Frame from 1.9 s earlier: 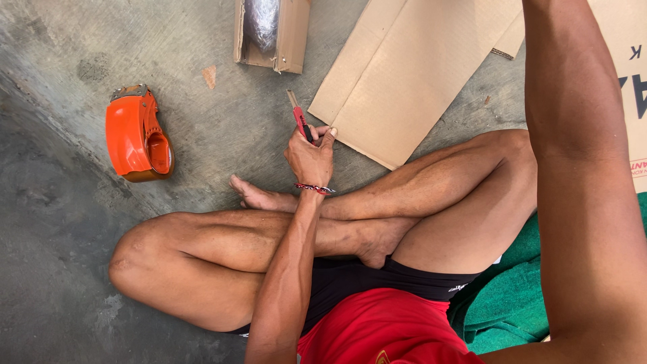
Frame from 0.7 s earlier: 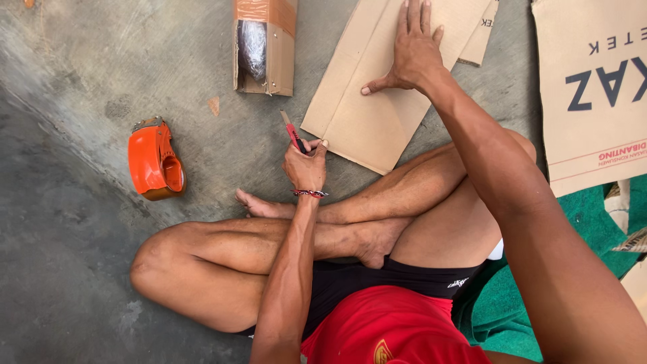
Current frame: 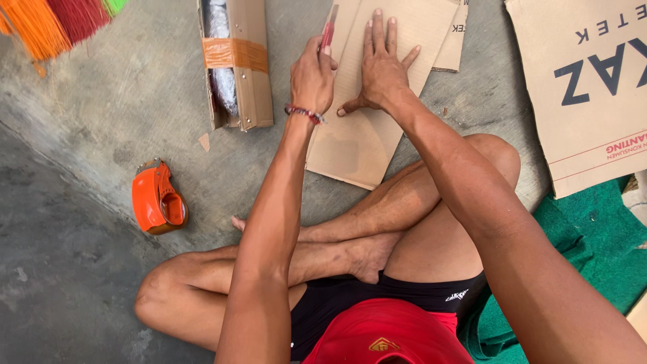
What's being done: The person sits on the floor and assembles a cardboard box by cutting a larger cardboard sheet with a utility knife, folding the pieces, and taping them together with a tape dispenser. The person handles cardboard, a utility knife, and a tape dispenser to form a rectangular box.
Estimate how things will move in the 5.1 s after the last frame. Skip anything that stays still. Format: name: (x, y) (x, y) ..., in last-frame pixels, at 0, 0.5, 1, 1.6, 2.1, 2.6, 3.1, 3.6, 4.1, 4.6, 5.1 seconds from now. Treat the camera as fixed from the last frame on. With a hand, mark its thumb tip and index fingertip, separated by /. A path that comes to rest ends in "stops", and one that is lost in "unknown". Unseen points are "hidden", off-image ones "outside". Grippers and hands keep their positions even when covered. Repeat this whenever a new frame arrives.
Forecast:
red utility knife: (328, 32) (353, 12) (352, 23) (341, 20) (353, 15) (352, 27) (342, 50) (334, 75) (322, 112) (306, 154) (285, 190)
left hand: (327, 43)/(328, 39) (351, 23)/(346, 26) (347, 34)/(342, 38) (340, 29)/(333, 34) (352, 16)/(344, 22) (348, 33)/(342, 37) (340, 57)/(334, 60) (332, 81)/(325, 87) (320, 119)/(314, 122) (304, 162)/(298, 165) (286, 196)/(281, 195)
right hand: (342, 120)/(375, 23) (342, 121)/(372, 26) (344, 123)/(374, 27) (342, 122)/(373, 27) (342, 123)/(373, 27) (343, 122)/(375, 27) (343, 123)/(375, 28) (343, 121)/(376, 31) (341, 119)/(373, 42) unknown

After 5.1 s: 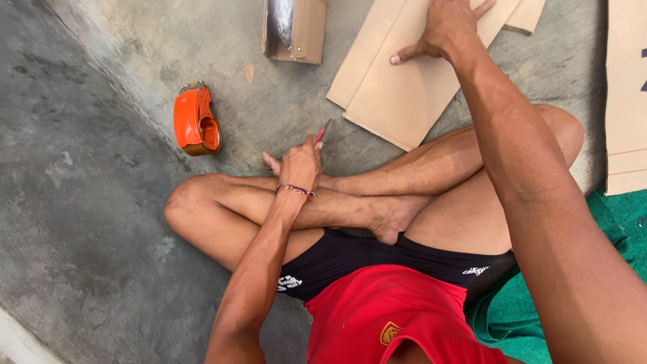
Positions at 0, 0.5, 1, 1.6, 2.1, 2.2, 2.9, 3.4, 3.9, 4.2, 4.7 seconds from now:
red utility knife: (320, 135) (338, 64) (359, 61) (333, 49) (289, 41) (314, 45) (314, 66) (311, 61) (329, 64) (333, 64) (292, 62)
plain rectangular cardboard panel: (430, 59) (441, 40) (495, 75) (480, 109) stops
creased cardboard sheet: (366, 49) (366, 49) (411, 35) (390, 49) (387, 53) (383, 59) (414, 54) (401, 27) (401, 27) outside (388, 25)
left hand: (321, 141)/(316, 141) (343, 83)/(330, 80) (376, 97)/(353, 76) (367, 64)/(346, 59) (319, 63)/(322, 52) (329, 72)/(345, 54) (354, 97)/(332, 79) (319, 61)/(314, 58) (345, 76)/(331, 77) (356, 73)/(340, 76) (328, 53)/(316, 72)
right hand: (391, 66)/(429, 1) (392, 73)/(376, 41) (438, 50)/(457, 51) (427, 30)/(446, 12) (435, 31)/(412, 37) (428, 42)/(396, 38) outside (521, 18)/outside outside (428, 15)/outside (444, 47)/outside

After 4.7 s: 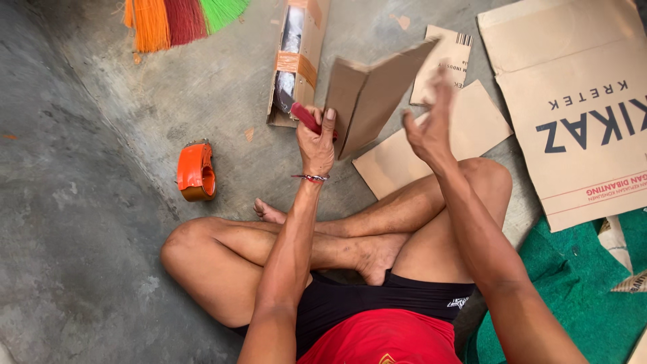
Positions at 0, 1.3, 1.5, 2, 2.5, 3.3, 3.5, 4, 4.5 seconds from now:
red utility knife: (303, 115) (353, 102) (360, 90) (368, 77) (365, 61) (360, 108) (370, 98) (380, 77) (377, 78)
creased cardboard sheet: (372, 93) (371, 73) (374, 72) (378, 71) (375, 67) (378, 111) (382, 96) (391, 67) (390, 66)
left hand: (331, 109)/(319, 124) (349, 123)/(358, 128) (353, 107)/(364, 122) (362, 93)/(370, 109) (358, 75)/(365, 95) (354, 113)/(358, 126) (362, 113)/(364, 128) (372, 94)/(378, 114) (370, 93)/(378, 114)
right hand: (408, 111)/(436, 71) (392, 46)/(391, 43) (390, 46)/(396, 39) (389, 43)/(395, 41) (392, 40)/(395, 38) (381, 69)/(386, 66) (394, 81)/(404, 68) (405, 58)/(416, 59) (400, 59)/(412, 62)

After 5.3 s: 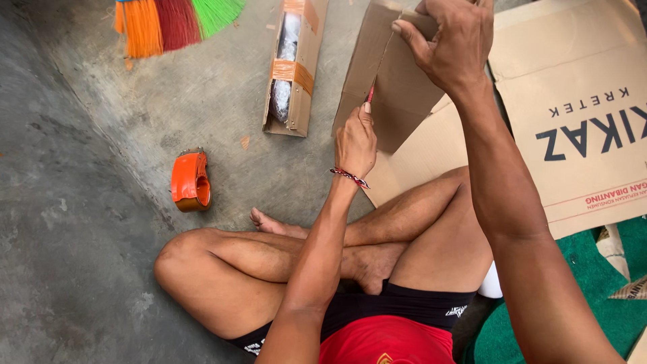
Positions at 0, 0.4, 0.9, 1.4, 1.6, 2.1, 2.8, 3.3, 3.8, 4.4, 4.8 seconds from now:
red utility knife: (370, 94) (349, 148) (317, 165) (337, 156) (325, 156) (341, 162) (330, 153) (335, 154) (336, 155) (321, 164) (302, 170)
plain rectangular cardboard panel: (425, 154) (425, 154) (425, 154) (425, 154) (425, 154) (425, 154) (444, 158) (460, 188) stops
creased cardboard sheet: (394, 76) (400, 103) (405, 127) (390, 143) (390, 143) (390, 143) (365, 123) (370, 132) stops
narrow cardboard strip: hidden (379, 54) (379, 54) (382, 43) (364, 47) (382, 132) (356, 112) (369, 116) (368, 108) (355, 126) (351, 129)
left hand: (364, 111)/(366, 124) (345, 156)/(344, 165) (334, 169)/(323, 180) (355, 181)/(332, 167) (345, 169)/(324, 169) (372, 185)/(338, 169) (347, 181)/(323, 161) (346, 175)/(332, 160) (341, 169)/(328, 154) (342, 180)/(323, 175) (328, 175)/(320, 175)

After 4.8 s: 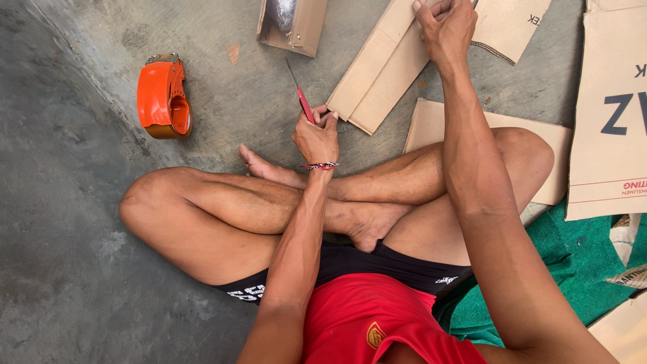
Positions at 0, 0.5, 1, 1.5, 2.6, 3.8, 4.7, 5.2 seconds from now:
right hand: outside/(426, 18) outside outside/(430, 10) (407, 10)/outside (398, 17)/outside (395, 16)/outside (389, 28)/outside (362, 92)/outside

